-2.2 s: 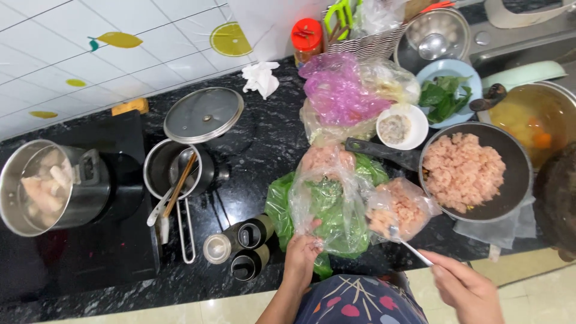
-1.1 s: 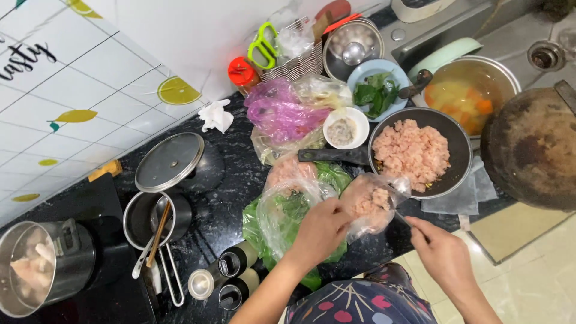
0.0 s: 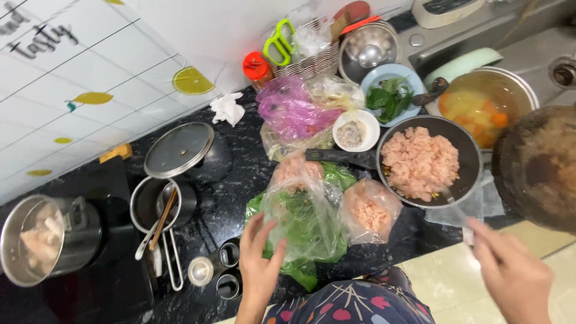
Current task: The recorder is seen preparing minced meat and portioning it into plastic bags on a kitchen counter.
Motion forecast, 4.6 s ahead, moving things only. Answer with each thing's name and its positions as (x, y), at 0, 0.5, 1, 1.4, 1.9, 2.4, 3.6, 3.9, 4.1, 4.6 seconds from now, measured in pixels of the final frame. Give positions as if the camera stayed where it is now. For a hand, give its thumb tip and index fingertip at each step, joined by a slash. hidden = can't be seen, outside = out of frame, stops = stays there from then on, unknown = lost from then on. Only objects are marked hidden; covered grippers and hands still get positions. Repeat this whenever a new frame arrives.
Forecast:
large clear plastic bag of minced meat: (301, 193) (292, 190) (292, 187) (283, 182) (269, 185) (292, 189) (277, 193) (272, 194) (269, 183) (275, 181)
long metal spoon: (458, 212) (455, 205) (452, 199) stops
left hand: (283, 242)/(275, 222) (279, 223)/(249, 205) (249, 191)/(252, 182) (237, 183)/(247, 176) (235, 183)/(242, 170) (249, 201)/(256, 188) (263, 227)/(232, 188) (263, 188)/(261, 178) (242, 171)/(254, 170) (245, 175)/(252, 169)
right hand: (479, 241)/(475, 224) (399, 191)/(397, 181) (333, 172)/(339, 168) (338, 139)/(343, 134) (346, 160)/(342, 155) (338, 185)/(336, 184) (296, 185)/(303, 134) (267, 182)/(265, 179) (284, 174)/(274, 152) (311, 170)/(312, 163)

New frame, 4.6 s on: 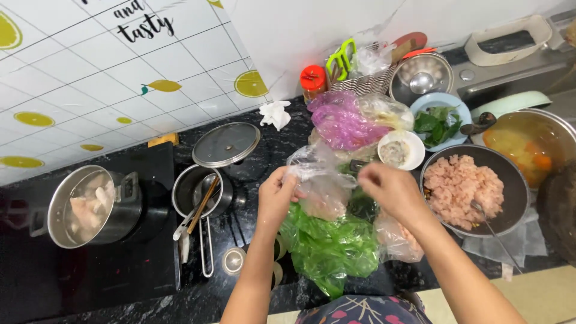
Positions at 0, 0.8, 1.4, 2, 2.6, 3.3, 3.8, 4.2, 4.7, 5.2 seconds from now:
large clear plastic bag of minced meat: (321, 186) (309, 173) (339, 173) (343, 180) (340, 147) (350, 172) (355, 185) (315, 186) (364, 214) (364, 214)
small clear plastic bag of minced meat: (399, 237) (399, 237) (399, 237) (399, 237) (399, 237) (399, 237) (399, 237) (399, 237) (399, 237) (419, 237)
left hand: (295, 176)/(300, 172) (283, 170)/(288, 170) (339, 177)/(335, 160) (348, 187)/(345, 162) (315, 134)/(326, 121) (329, 135)/(340, 142) (317, 140)/(326, 143) (328, 180)/(330, 181) (349, 243)/(344, 218) (404, 247)/(410, 238)
right hand: (360, 180)/(361, 174) (366, 191)/(369, 191) (330, 195)/(331, 159) (306, 151)/(294, 137) (379, 125)/(385, 121) (389, 138)/(386, 101) (334, 209)/(354, 156) (425, 223)/(425, 182) (440, 222)/(441, 215) (449, 230)/(445, 216)

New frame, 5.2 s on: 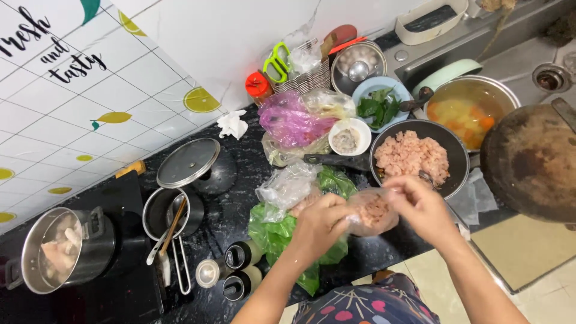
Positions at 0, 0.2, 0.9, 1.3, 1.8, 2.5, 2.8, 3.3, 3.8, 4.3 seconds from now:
large clear plastic bag of minced meat: (295, 193) (295, 193) (295, 193) (295, 193) (295, 193) (295, 193) (296, 188) (292, 185) (283, 192) (292, 186)
small clear plastic bag of minced meat: (372, 212) (370, 211) (323, 161) (313, 162) (336, 165) (366, 202) (385, 219) (391, 219) (378, 212) (361, 208)
left hand: (348, 221)/(352, 213) (368, 205)/(372, 189) (316, 140)/(320, 134) (300, 138)/(314, 132) (331, 160)/(336, 130) (315, 232)/(300, 224) (318, 203)/(283, 180) (279, 178)/(284, 173) (273, 180)/(281, 177) (300, 184)/(299, 179)
right hand: (389, 198)/(385, 186) (370, 213)/(367, 190) (369, 117)/(369, 74) (332, 166)/(329, 138) (337, 188)/(338, 130) (373, 194)/(369, 187) (388, 207)/(387, 202) (396, 200)/(385, 199) (382, 190)/(372, 194) (357, 212)/(353, 195)

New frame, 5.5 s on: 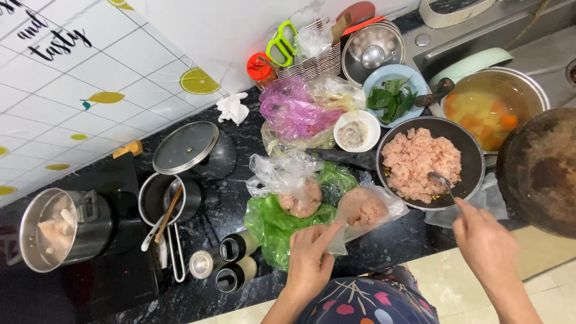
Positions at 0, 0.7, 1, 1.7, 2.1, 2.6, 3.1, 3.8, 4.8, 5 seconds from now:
small clear plastic bag of minced meat: (367, 211) (361, 212) (358, 210) (357, 212) (358, 212) (358, 216) (351, 214) stops
long metal spoon: (453, 195) (380, 225) (381, 215) (358, 226) (360, 236) (386, 234) (392, 218) (410, 195) (315, 189) (295, 185)
left hand: (325, 254)/(339, 220) (321, 244)/(331, 224) (323, 243)/(332, 222) (328, 239)/(340, 221) (325, 240)/(337, 219) (317, 236)/(327, 215) (266, 164)/(260, 163) (287, 195)/(265, 177) (270, 231)/(264, 196) (273, 231)/(267, 199)
right hand: (462, 219)/(460, 200) (412, 253)/(401, 232) (399, 239)/(391, 221) (371, 243)/(366, 230) (376, 245)/(366, 237) (409, 248)/(397, 237) (424, 234)/(410, 222) (448, 212)/(435, 202) (345, 203)/(337, 191) (321, 207)/(309, 192)

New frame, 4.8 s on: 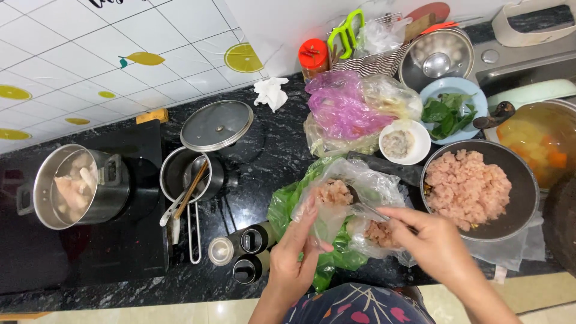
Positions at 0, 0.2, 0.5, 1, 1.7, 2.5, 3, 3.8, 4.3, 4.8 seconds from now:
large clear plastic bag of minced meat: (335, 198) (337, 198) (338, 197) (339, 198) (330, 198) (316, 190) (323, 155) (320, 121) (315, 127) (364, 166)
long metal spoon: (371, 209) (351, 202) (366, 205) (507, 228) (534, 256) outside stops
left hand: (312, 243)/(315, 206) (315, 243)/(317, 210) (312, 240)/(311, 204) (303, 228)/(293, 190) (285, 223)/(266, 198) (304, 192)/(307, 186) (300, 192)/(288, 123) (317, 124)/(332, 116) (334, 139)/(347, 128) (365, 187)/(384, 185)
right hand: (392, 226)/(383, 210) (363, 224)/(353, 205) (394, 242)/(384, 220) (523, 268)/(523, 251) (440, 228)/(456, 188) (356, 202)/(352, 142) (330, 174)/(319, 153) (376, 178)/(390, 117) (358, 189)/(367, 145) (368, 160)/(355, 142)

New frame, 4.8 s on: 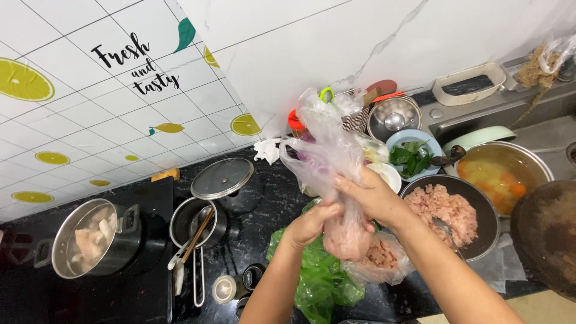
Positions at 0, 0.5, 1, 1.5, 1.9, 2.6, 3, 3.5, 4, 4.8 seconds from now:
large clear plastic bag of minced meat: (340, 193) (331, 196) (318, 200) (335, 241) (336, 241) (347, 234) (358, 244) (383, 199) (347, 211) (316, 221)
left hand: (341, 208)/(356, 206) (344, 194)/(352, 202) (338, 195)/(342, 211) (353, 240)/(350, 234) (350, 220)/(355, 225) (356, 224)/(352, 231) (346, 249)/(343, 242) (380, 204)/(377, 204) (338, 208)/(339, 203) (315, 220)/(314, 212)
right hand: (339, 184)/(330, 173) (337, 171)/(334, 153) (365, 220)/(358, 178) (368, 239)/(372, 232) (368, 235)/(348, 200) (406, 224)/(401, 220) (455, 256)/(457, 248) (345, 234)/(340, 235) (357, 210)/(350, 194) (327, 214)/(309, 195)

